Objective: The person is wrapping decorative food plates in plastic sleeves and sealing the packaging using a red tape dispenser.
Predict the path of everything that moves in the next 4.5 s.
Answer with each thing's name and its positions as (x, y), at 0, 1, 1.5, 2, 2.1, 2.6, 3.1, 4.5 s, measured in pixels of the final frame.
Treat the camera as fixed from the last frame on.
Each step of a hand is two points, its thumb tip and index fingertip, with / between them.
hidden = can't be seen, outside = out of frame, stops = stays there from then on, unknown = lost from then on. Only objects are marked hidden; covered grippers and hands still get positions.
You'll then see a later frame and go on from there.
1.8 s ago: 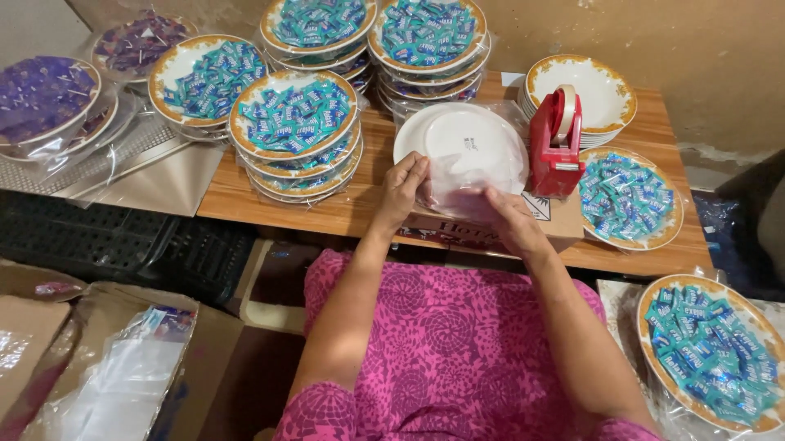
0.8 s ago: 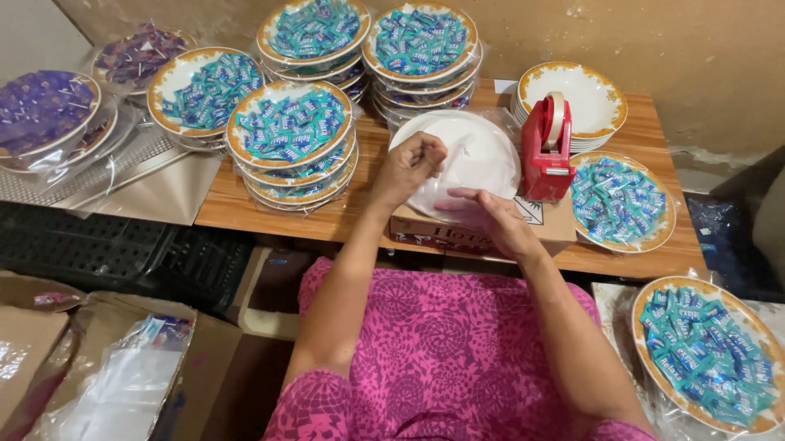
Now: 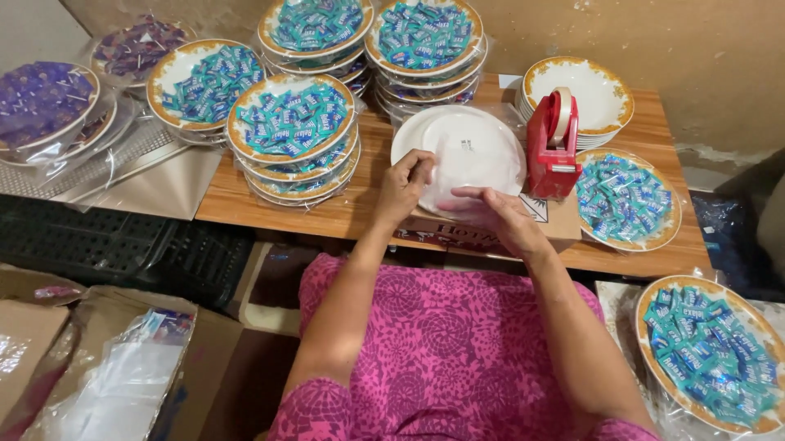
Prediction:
left hand: (432, 160)/(438, 167) (453, 208)/(447, 194) (458, 203)/(453, 187) (456, 196)/(449, 191) (454, 196)/(446, 193) (467, 153)/(466, 155) (460, 167)/(471, 163) (459, 178)/(460, 176)
right hand: (488, 188)/(451, 188) (466, 219)/(449, 174) (464, 192)/(482, 168) (462, 184)/(473, 139) (471, 175)/(470, 142) (477, 168)/(483, 147) (495, 170)/(497, 160) (484, 207)/(479, 184)

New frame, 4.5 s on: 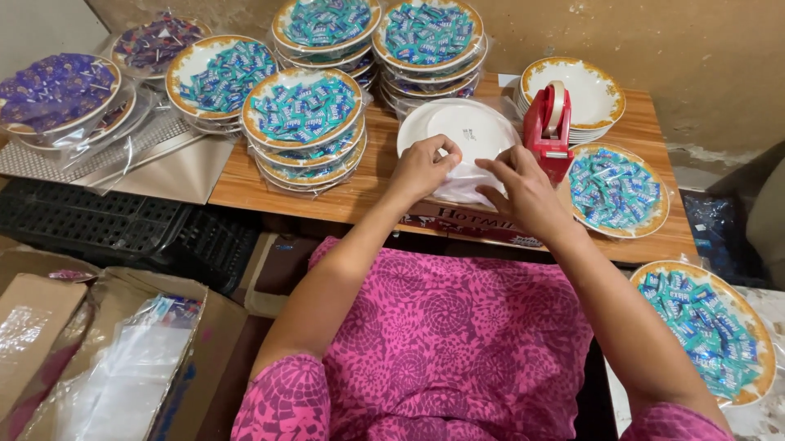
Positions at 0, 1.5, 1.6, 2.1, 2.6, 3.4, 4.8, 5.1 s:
right hand: (481, 187)/(477, 165) (485, 175)/(487, 167) (483, 175)/(488, 168) (491, 168)/(497, 161) (481, 166)/(483, 165) (573, 148)/(574, 143) (555, 164)/(560, 172) (554, 164)/(560, 173)

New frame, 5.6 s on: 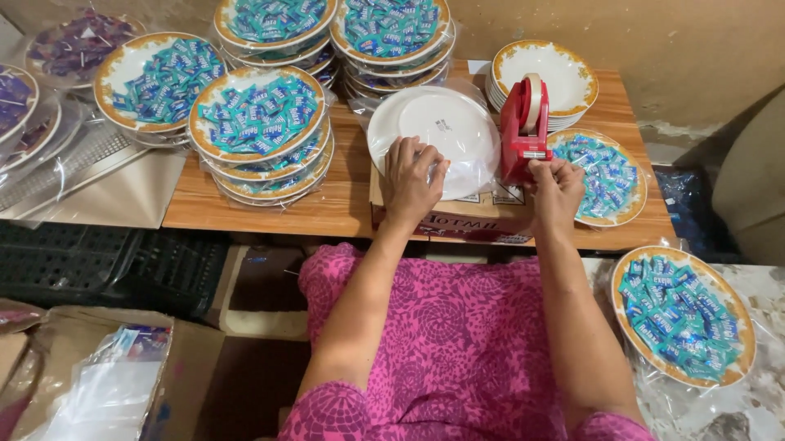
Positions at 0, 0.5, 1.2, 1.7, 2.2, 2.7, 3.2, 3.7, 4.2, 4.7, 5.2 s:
white plate in clear plastic sleeve: (434, 142) (435, 142) (433, 140) (434, 141) (434, 143) (429, 154) (432, 154) (433, 154) (431, 152) (412, 150) (416, 147)
left hand: (444, 163)/(437, 164) (446, 163)/(436, 165) (448, 163)/(436, 166) (446, 163)/(436, 166) (439, 152)/(427, 164) (415, 169)/(398, 142) (399, 141)/(391, 114) (405, 148)/(392, 113) (399, 142)/(375, 116) (383, 130)/(375, 100) (442, 122)/(427, 97)
right hand: (536, 161)/(536, 170) (497, 172)/(498, 175) (457, 162)/(463, 163) (466, 158)/(462, 148) (476, 168)/(467, 146) (483, 165)/(478, 150) (484, 166)/(476, 156) (530, 160)/(521, 150) (543, 156)/(533, 148) (558, 154)/(548, 145) (548, 154)/(538, 144)

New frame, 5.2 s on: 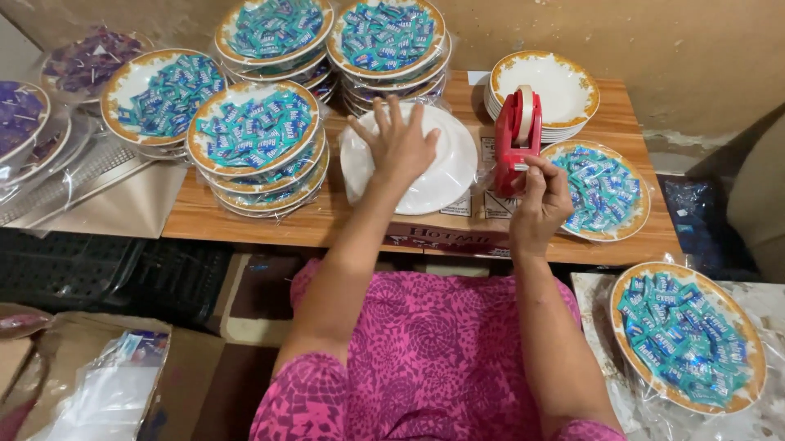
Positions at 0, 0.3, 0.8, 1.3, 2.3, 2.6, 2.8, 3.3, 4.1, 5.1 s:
white plate in clear plastic sleeve: (408, 158) (408, 156) (413, 172) (419, 180) (412, 169) (412, 169) (410, 169) (399, 161) (401, 153) (415, 157)
left hand: (434, 134)/(419, 109) (456, 125)/(437, 108) (465, 159)/(460, 138) (464, 200)/(458, 163) (374, 163)/(333, 138) (351, 175)/(351, 171) (350, 175)/(349, 170) (340, 175)/(341, 171) (340, 175)/(342, 170) (352, 158)/(330, 147)
right hand: (537, 167)/(527, 157) (538, 167)/(529, 159) (543, 168)/(532, 159) (543, 165)/(535, 155) (481, 189)/(473, 180) (477, 193)/(471, 186) (470, 195)/(464, 189) (448, 171)/(467, 141) (460, 149)/(491, 114) (449, 255)/(450, 213)

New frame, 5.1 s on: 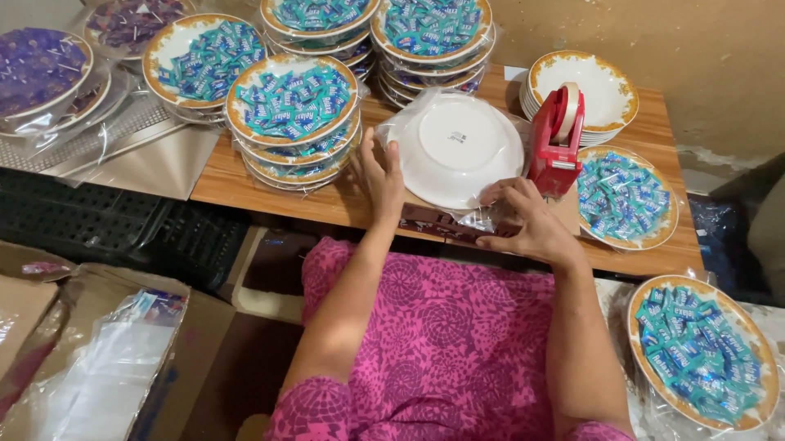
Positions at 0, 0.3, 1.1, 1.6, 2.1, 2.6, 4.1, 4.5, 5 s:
left hand: (392, 142)/(370, 129) (433, 218)/(457, 207) (466, 202)/(464, 194) (465, 199)/(466, 194) (463, 202)/(460, 198) (455, 192)/(445, 199) (457, 187)/(456, 163) (461, 188)/(457, 163) (464, 187)/(458, 164)
right hand: (480, 247)/(486, 206) (482, 231)/(487, 223) (478, 201)/(479, 194) (479, 199)/(475, 192) (477, 202)/(480, 196) (478, 198)/(486, 197) (469, 190)/(481, 185) (470, 187)/(480, 184) (483, 178)/(487, 178)

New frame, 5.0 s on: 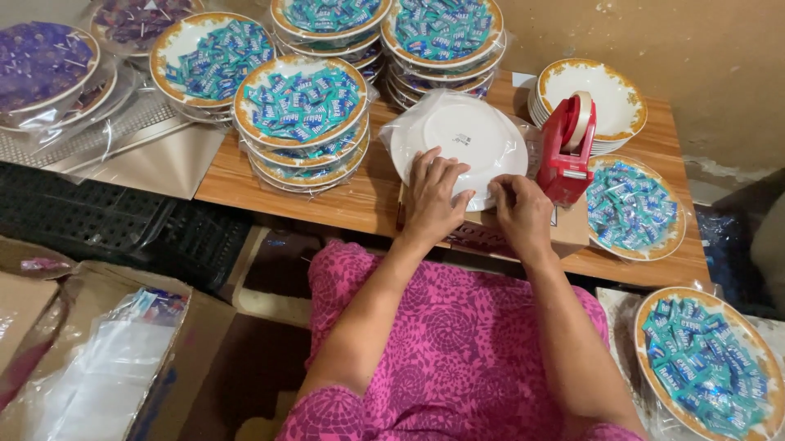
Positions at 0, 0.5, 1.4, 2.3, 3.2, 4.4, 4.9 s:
left hand: (473, 193)/(468, 170) (469, 191)/(467, 170) (469, 194)/(466, 172) (470, 192)/(466, 170) (472, 194)/(466, 170) (474, 194)/(468, 171) (464, 167)/(440, 136)
right hand: (492, 185)/(497, 185) (594, 161)/(592, 168) (583, 169)/(581, 180) (570, 180)/(571, 194) (492, 196)/(493, 188) (496, 179)/(501, 173) (516, 175)/(518, 166)

